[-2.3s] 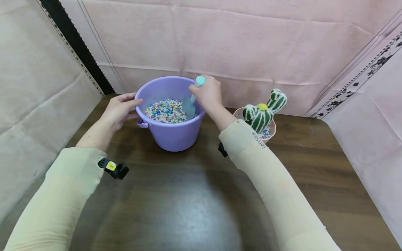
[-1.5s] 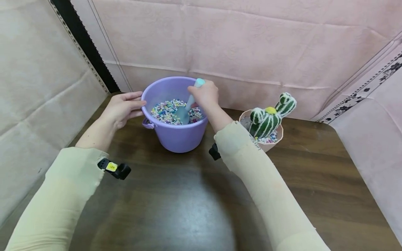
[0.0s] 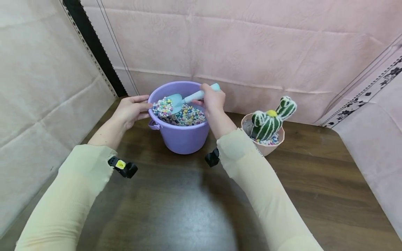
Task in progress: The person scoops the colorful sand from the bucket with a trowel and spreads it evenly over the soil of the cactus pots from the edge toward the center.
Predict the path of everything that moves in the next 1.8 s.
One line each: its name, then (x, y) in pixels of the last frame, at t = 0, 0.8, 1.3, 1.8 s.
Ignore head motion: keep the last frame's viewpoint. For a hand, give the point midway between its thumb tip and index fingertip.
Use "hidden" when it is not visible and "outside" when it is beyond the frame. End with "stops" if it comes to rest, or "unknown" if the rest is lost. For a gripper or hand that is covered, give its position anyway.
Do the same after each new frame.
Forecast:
light blue trowel: (186, 100) (193, 94) (202, 87) (239, 73)
left hand: (150, 100) (149, 100) (147, 91) (174, 81)
right hand: (201, 87) (213, 85) (226, 79) (262, 67)

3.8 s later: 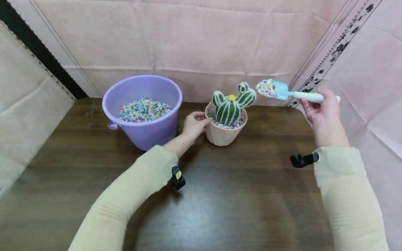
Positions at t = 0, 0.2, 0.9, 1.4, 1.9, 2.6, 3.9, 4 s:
light blue trowel: hidden (290, 98) (279, 106) (272, 105) (273, 104) (269, 99) (266, 92) (268, 91)

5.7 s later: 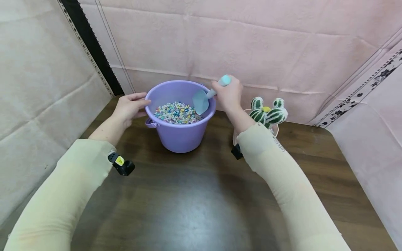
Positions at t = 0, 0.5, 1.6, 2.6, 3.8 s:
light blue trowel: hidden (192, 109) (183, 104) (185, 94) (215, 80)

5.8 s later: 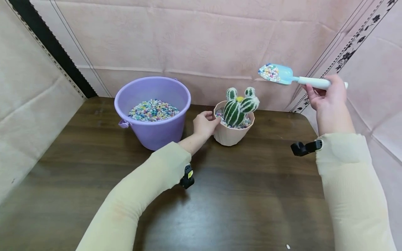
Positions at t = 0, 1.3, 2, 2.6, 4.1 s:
light blue trowel: (296, 79) (292, 107) (281, 111) (279, 109) (278, 101)
right hand: (326, 77) (312, 102) (301, 102) (299, 97) (298, 86)

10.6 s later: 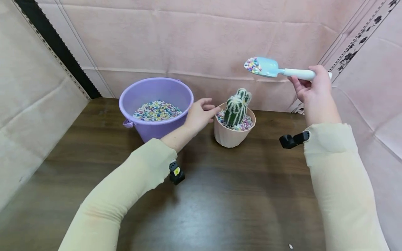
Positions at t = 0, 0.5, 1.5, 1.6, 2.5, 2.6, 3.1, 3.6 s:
light blue trowel: (282, 71) (292, 83) (296, 99) (295, 100) (287, 107) (286, 107) (283, 107) (280, 107)
left hand: (215, 103) (218, 118) (216, 117) (216, 116) (213, 112) stops
right hand: (310, 68) (318, 81) (319, 96) unknown

